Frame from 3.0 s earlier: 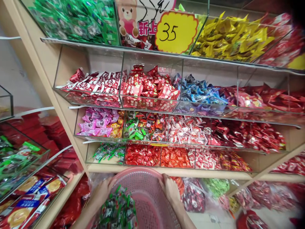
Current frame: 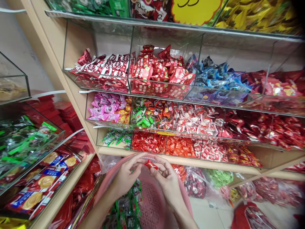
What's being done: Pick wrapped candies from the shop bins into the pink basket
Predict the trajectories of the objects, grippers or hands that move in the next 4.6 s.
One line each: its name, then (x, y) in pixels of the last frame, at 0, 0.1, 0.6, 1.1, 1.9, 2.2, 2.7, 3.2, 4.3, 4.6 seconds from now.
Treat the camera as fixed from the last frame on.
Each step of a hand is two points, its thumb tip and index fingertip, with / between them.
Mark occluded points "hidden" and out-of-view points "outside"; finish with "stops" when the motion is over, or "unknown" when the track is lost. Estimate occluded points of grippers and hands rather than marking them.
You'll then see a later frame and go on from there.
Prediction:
red wrapped candy: (151, 165) (151, 166) (149, 167) (149, 170) (150, 171) (150, 171) (150, 168) (150, 169) (149, 169) (149, 173)
left hand: (141, 165)/(146, 153) (142, 165)/(146, 156) (150, 166)/(150, 159) (148, 168)/(149, 159) (148, 159)/(146, 164) (148, 160)/(145, 165) (145, 169)/(146, 163) (142, 168)/(144, 161) (145, 173)/(142, 168) (144, 175)/(142, 174)
right hand: (153, 168)/(156, 158) (152, 169)/(156, 158) (155, 167)/(151, 166) (158, 168)/(155, 173) (155, 174)/(157, 181) (156, 172)/(158, 178) (158, 179)/(156, 176) (158, 182)/(154, 176) (158, 181)/(157, 173) (157, 180)/(158, 169)

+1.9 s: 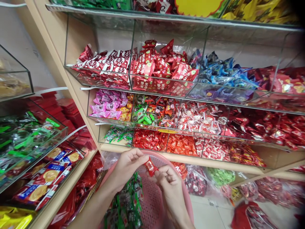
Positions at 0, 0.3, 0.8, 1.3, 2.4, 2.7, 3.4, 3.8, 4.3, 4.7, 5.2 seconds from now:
left hand: (149, 156)/(147, 161) (149, 157)/(145, 161) (146, 165)/(147, 160) (142, 165)/(144, 158) (145, 169)/(143, 164) (144, 171)/(142, 170) (145, 171)/(143, 170) stops
right hand: (156, 171)/(158, 177) (157, 169)/(158, 174) (158, 175)/(156, 172) (158, 179)/(155, 173) (159, 178)/(157, 170) (157, 177)/(158, 165) (158, 177)/(157, 169) stops

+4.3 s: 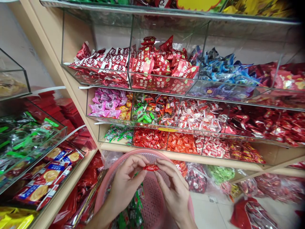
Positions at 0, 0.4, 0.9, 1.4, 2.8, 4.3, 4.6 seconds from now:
red wrapped candy: (152, 168) (152, 168) (152, 168) (151, 168) (144, 167) hidden hidden
left hand: (147, 169)/(145, 167) (146, 170)/(145, 169) (146, 170)/(145, 168) (146, 170)/(145, 168) (143, 168)/(143, 170) (149, 178)/(150, 180) (147, 168)/(146, 170)

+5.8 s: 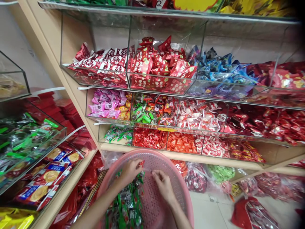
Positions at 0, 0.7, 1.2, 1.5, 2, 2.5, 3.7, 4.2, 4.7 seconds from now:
red wrapped candy: (142, 164) (148, 167) (150, 171) (150, 170) (143, 168) (145, 169) stops
red wrapped candy: hidden hidden hidden hidden hidden hidden hidden (156, 135) (145, 146)
left hand: (141, 165)/(144, 164) (144, 171)/(147, 168) (146, 180)/(150, 175) (147, 190)/(148, 185) (144, 185)/(146, 182) (146, 180)/(147, 179) (145, 189)/(147, 183) stops
right hand: (153, 172)/(151, 174) (151, 168)/(152, 166) (150, 171)/(151, 172) (149, 170)/(152, 173) (141, 167)/(144, 171) (144, 168)/(147, 169) (153, 136)/(157, 135) (154, 135)/(155, 135) (143, 149)/(144, 150)

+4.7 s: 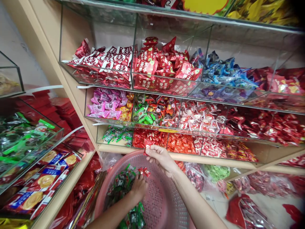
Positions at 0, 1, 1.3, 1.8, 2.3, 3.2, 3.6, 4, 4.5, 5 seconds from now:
red wrapped candy: (148, 148) (137, 173) stops
red wrapped candy: hidden hidden hidden (150, 140) (149, 162) (147, 171) (147, 169) (141, 172) stops
left hand: (146, 190)/(148, 185) (146, 190)/(147, 187) (147, 188)/(147, 186) (146, 190)/(146, 188) (146, 190)/(146, 187) (145, 190)/(145, 190) (144, 193)/(144, 191) (141, 195)/(140, 193) (141, 191)/(141, 191) (142, 191)/(142, 190)
right hand: (147, 152)/(147, 152) (149, 158)/(149, 161) (145, 141)/(145, 138) (149, 144)/(149, 140) (150, 162)/(150, 161) (145, 170)/(148, 174) (145, 168)/(148, 169) (147, 171)/(146, 171) (149, 168)/(147, 167) (154, 163)/(151, 163)

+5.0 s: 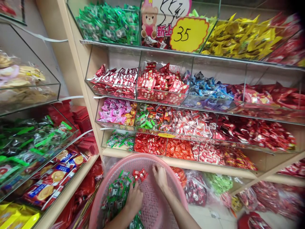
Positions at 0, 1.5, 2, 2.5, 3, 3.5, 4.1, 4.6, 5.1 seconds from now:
red wrapped candy: hidden hidden hidden (156, 145) (149, 150) (140, 165) (138, 173) (136, 171) (136, 171)
left hand: (142, 195)/(142, 195) (118, 170)/(117, 173) unknown
right hand: (154, 167)/(151, 167) (159, 154)/(157, 153) (156, 146)/(155, 144) (157, 145)/(155, 146) (153, 149)/(153, 152) (144, 166)/(144, 171) (139, 173)/(141, 175) (146, 161)/(145, 163) (147, 146)/(152, 141)

